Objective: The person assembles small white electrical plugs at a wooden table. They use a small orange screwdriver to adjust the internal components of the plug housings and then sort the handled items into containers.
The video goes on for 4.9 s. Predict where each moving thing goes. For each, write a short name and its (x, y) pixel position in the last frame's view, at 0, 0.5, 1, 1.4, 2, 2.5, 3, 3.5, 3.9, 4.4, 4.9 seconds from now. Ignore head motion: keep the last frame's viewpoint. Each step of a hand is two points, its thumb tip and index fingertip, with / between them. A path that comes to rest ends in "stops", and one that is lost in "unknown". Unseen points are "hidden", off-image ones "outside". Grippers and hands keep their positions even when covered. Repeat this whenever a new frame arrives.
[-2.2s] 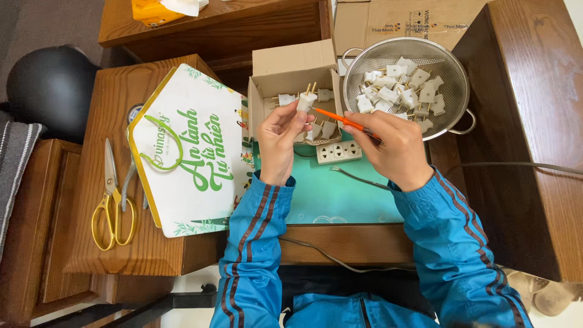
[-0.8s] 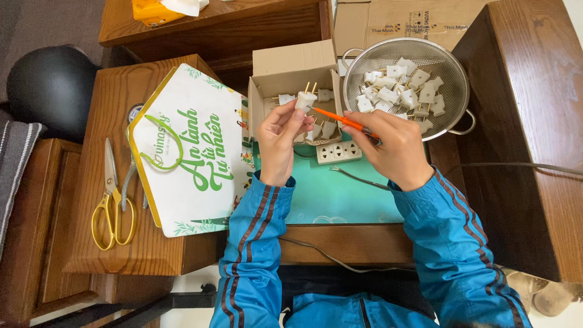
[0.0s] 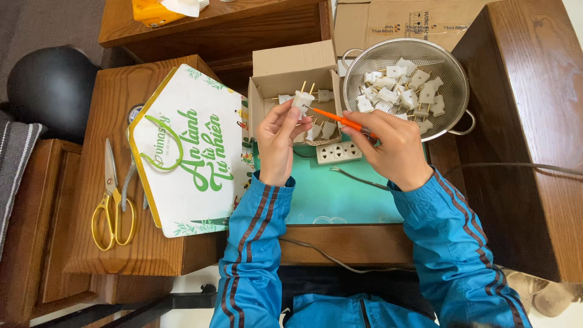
white two-pin plug: (302, 102) (300, 102) (299, 102) (296, 102) (291, 100) (267, 102) (270, 111) (263, 114) (254, 107) (253, 122) (269, 180)
small orange screwdriver: (344, 121) (343, 120) (343, 121) (343, 121) (345, 114) (352, 134) (318, 180) stops
left hand: (295, 110)/(297, 101) (295, 109)/(295, 99) (293, 109)/(292, 98) (290, 108)/(292, 97) (288, 106)/(286, 96) (272, 111)/(262, 96) (274, 115)/(263, 100) (268, 116)/(254, 98) (259, 111)/(241, 91) (259, 132)/(247, 109) (275, 181)/(273, 167)
right hand: (348, 124)/(343, 115) (349, 124)/(343, 116) (348, 124)/(343, 116) (346, 124)/(342, 115) (352, 122)/(349, 110) (369, 137)/(359, 130) (321, 183)/(324, 174) (323, 184)/(324, 175) (322, 187)/(323, 172) stops

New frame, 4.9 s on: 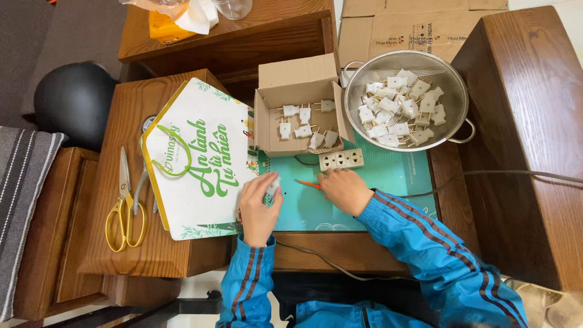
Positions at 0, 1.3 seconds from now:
right hand: (328, 197)/(327, 182) (355, 172)/(354, 182)

